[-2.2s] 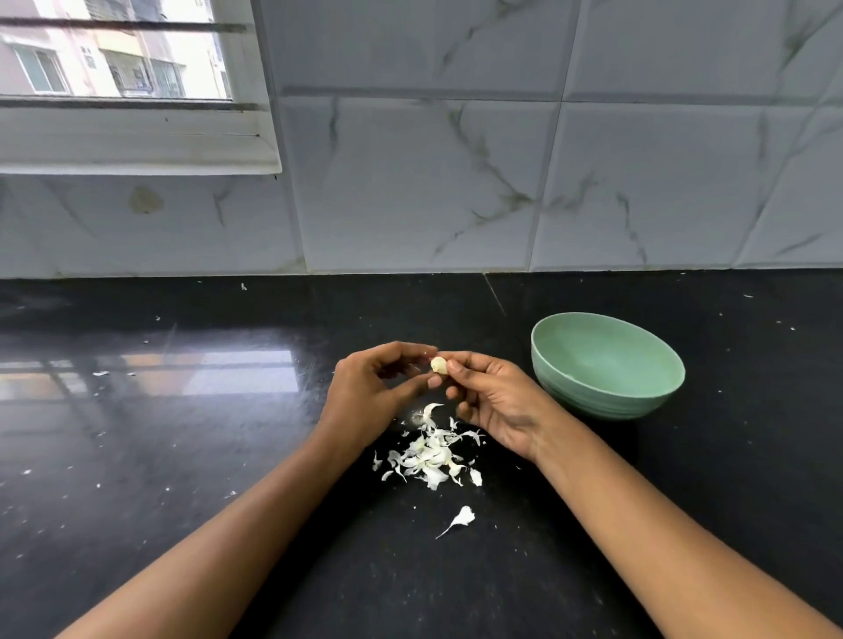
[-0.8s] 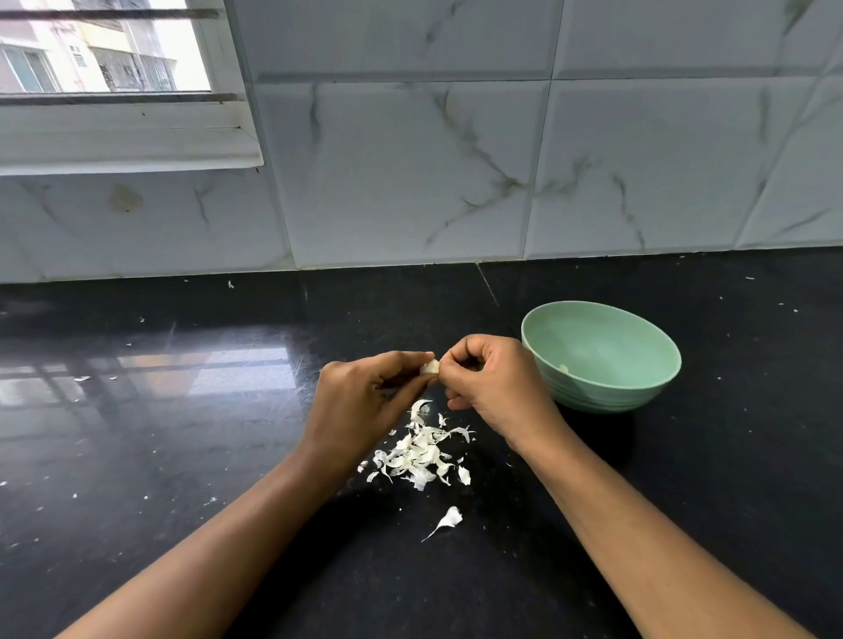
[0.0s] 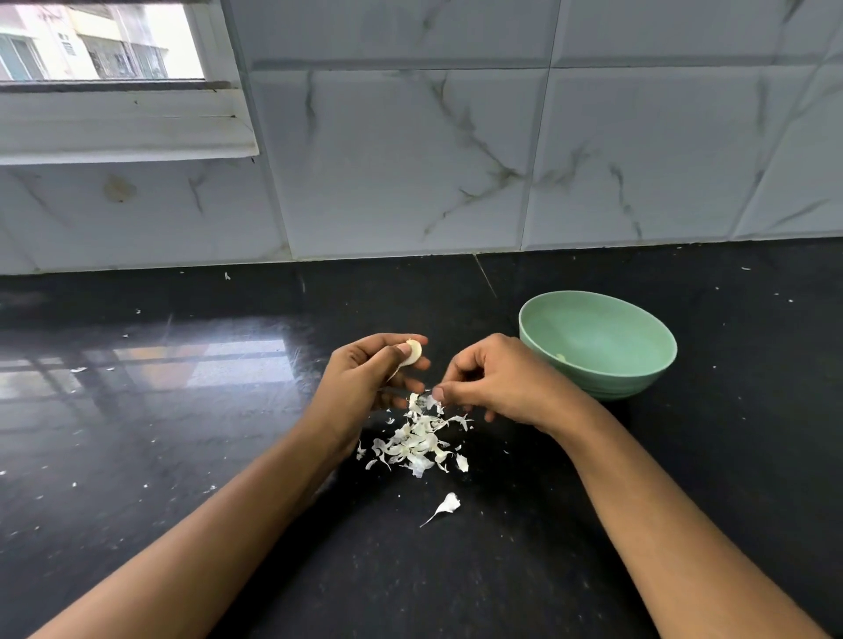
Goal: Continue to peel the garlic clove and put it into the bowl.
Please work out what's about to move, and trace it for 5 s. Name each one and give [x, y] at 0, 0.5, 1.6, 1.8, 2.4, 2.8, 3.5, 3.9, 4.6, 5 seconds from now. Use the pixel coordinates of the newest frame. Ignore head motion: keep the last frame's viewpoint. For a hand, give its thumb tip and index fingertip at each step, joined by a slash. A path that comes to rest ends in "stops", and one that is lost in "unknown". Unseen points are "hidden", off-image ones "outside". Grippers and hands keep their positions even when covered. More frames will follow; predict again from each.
garlic clove: [411, 352] [432, 364] [426, 354] [424, 358] [422, 360] [425, 357] [433, 357] [426, 350] [426, 354] [434, 366]
left hand: [409, 347]/[427, 340] [425, 353]/[426, 357] [417, 356]/[427, 355] [413, 359]/[427, 358] [416, 358]/[423, 345] [419, 357]/[421, 352] [436, 374]/[424, 363] [436, 368]/[430, 349] [434, 371]/[429, 362] [440, 381]/[436, 376]
right hand: [427, 393]/[441, 400] [436, 354]/[432, 349] [433, 335]/[437, 351] [429, 342]/[435, 354] [444, 366]/[440, 363] [430, 359]/[431, 360] [437, 353]/[439, 361] [438, 347]/[438, 355] [437, 351]/[438, 344] [439, 358]/[437, 365]

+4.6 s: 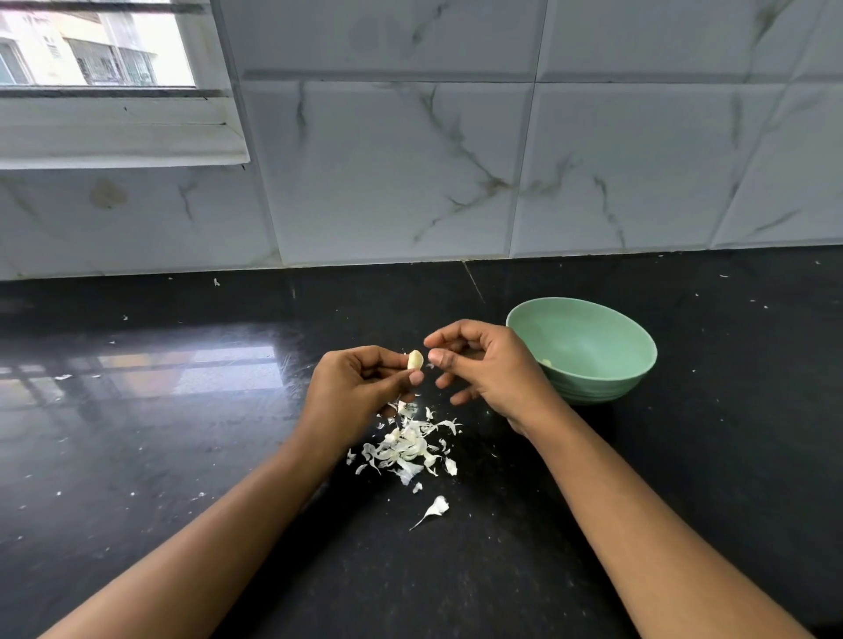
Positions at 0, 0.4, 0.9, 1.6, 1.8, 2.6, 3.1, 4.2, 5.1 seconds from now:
garlic clove: [415, 360] [423, 371] [423, 361] [424, 363] [427, 376] [425, 373] [419, 369] [414, 360] [421, 375]
left hand: [423, 377]/[418, 367] [429, 386]/[425, 381] [423, 375]/[426, 377] [420, 372]/[424, 376] [426, 380]/[427, 384] [423, 377]/[425, 377] [420, 374]/[423, 374] [410, 368]/[410, 367] [430, 388]/[430, 370]
right hand: [426, 356]/[427, 350] [428, 364]/[426, 371] [429, 350]/[423, 345] [426, 376]/[431, 356] [432, 373]/[438, 369] [428, 368]/[443, 347] [419, 370]/[436, 336] [436, 379]/[426, 378] [425, 374]/[431, 377]

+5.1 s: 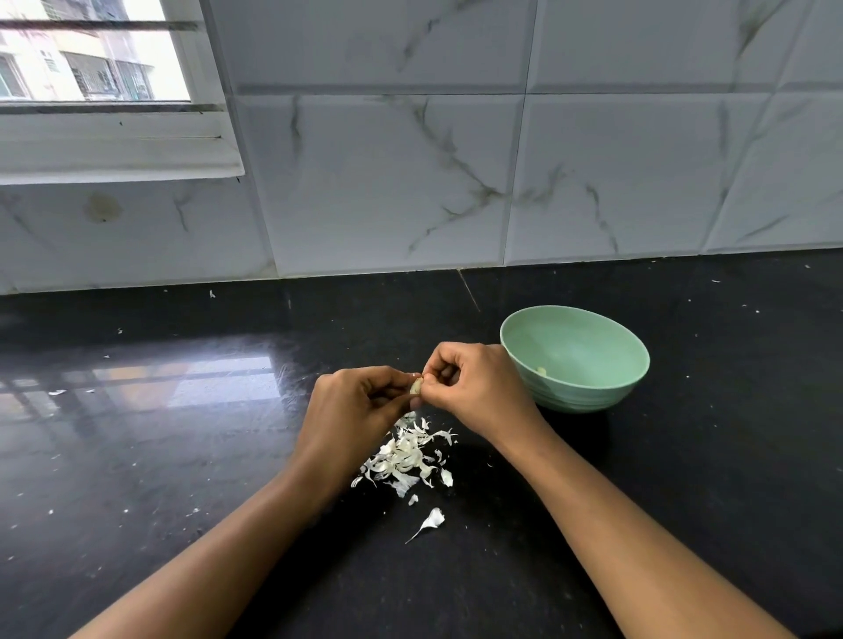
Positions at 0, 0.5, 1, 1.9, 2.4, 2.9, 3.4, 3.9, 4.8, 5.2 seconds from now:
garlic clove: [416, 386] [409, 368] [415, 377] [412, 371] [414, 382] [405, 380] [405, 375] [404, 363] [419, 374] [416, 369]
left hand: [425, 399]/[425, 381] [409, 383]/[413, 365] [411, 387]/[419, 376] [408, 384]/[419, 375] [413, 387]/[424, 383] [401, 384]/[416, 382] [402, 378]/[416, 378] [399, 371]/[411, 361] [417, 387]/[422, 369] [407, 384]/[419, 367]
right hand: [419, 385]/[426, 388] [419, 381]/[407, 336] [418, 386]/[406, 331] [417, 378]/[404, 350] [417, 391]/[397, 354] [410, 391]/[394, 356] [410, 386]/[396, 348] [420, 365]/[423, 333] [416, 373]/[438, 329] [424, 366]/[422, 357]

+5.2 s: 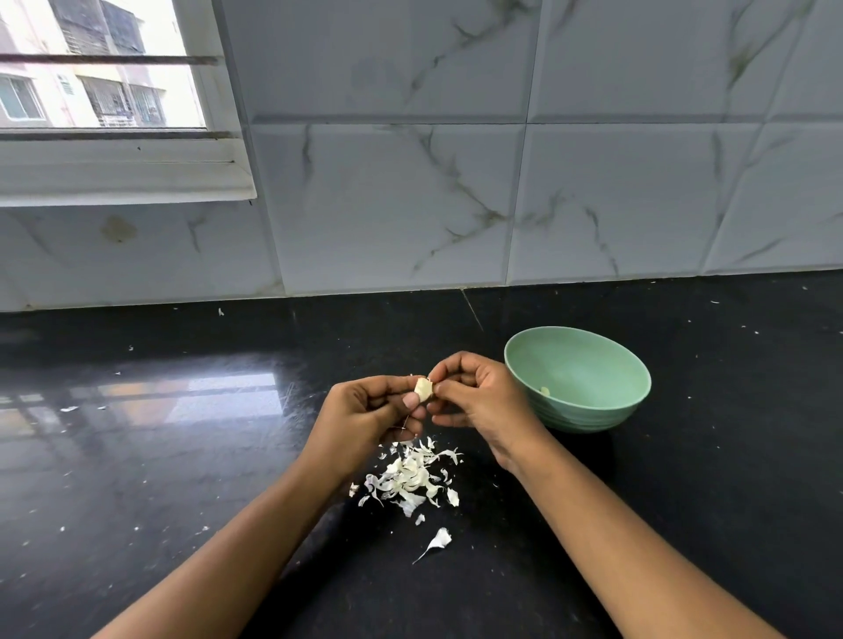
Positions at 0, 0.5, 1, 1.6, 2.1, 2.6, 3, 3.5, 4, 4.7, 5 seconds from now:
garlic clove: [423, 389] [419, 389] [422, 397] [421, 403] [421, 401] [414, 395] [408, 396] [405, 391] [409, 393] [420, 408] [413, 394]
left hand: [414, 403]/[426, 386] [410, 391]/[415, 394] [407, 394]/[416, 392] [408, 397]/[415, 401] [411, 398]/[416, 392] [404, 390]/[414, 388] [398, 389]/[409, 379] [393, 385]/[401, 376] [399, 387]/[402, 381] [409, 400]/[415, 393] [402, 387]/[403, 386]
right hand: [431, 386]/[428, 377] [419, 387]/[423, 387] [430, 394]/[426, 405] [431, 395]/[426, 398] [430, 394]/[430, 397] [422, 386]/[426, 390] [441, 383]/[435, 396] [410, 415]/[422, 402] [418, 398]/[417, 403] [437, 389]/[440, 396] [422, 410]/[429, 417]

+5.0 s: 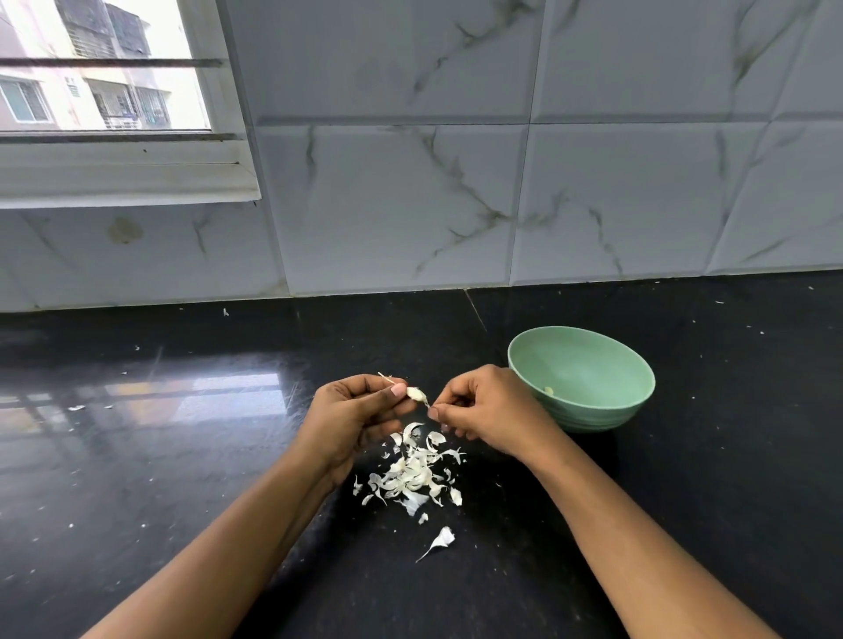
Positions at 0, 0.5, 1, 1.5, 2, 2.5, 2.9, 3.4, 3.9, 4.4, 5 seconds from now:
garlic clove: [416, 394] [417, 393] [418, 395] [416, 394] [411, 394] [410, 398] [412, 396] [408, 405] [412, 415] [425, 405] [420, 409]
left hand: [405, 387]/[406, 386] [404, 385]/[403, 389] [416, 398]/[415, 395] [418, 398]/[415, 392] [408, 388]/[403, 390] [411, 397]/[410, 391] [406, 402]/[409, 398] [404, 415]/[395, 416] [392, 418]/[398, 428] [408, 427]/[408, 427] [416, 412]/[412, 400]
right hand: [425, 410]/[432, 417] [416, 397]/[418, 392] [416, 398]/[421, 397] [413, 398]/[423, 403] [410, 394]/[414, 396] [412, 396]/[409, 397] [410, 400]/[415, 406] [407, 409]/[410, 411] [416, 412]/[409, 408] [429, 402]/[422, 400] [424, 405]/[415, 398]

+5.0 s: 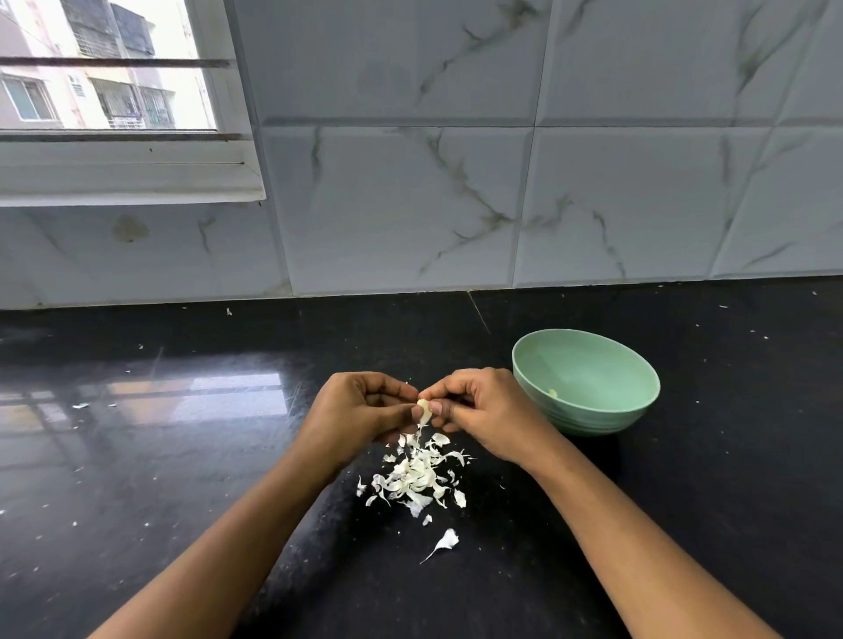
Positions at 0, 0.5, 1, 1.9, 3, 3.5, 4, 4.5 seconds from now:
garlic clove: [424, 410] [424, 399] [426, 395] [420, 389] [421, 392] [422, 388] stops
left hand: [421, 413]/[416, 402] [432, 405]/[427, 392] [421, 400]/[423, 390] [411, 392]/[419, 386] [417, 394]/[420, 390] [414, 394]/[420, 384] [409, 393]/[416, 386] [409, 394]/[423, 389]
right hand: [429, 406]/[419, 399] [418, 398]/[417, 394] [447, 393]/[437, 386] [429, 388]/[431, 402] [427, 392]/[427, 395] [427, 382]/[426, 398] [425, 376]/[425, 397] [423, 374]/[430, 395]

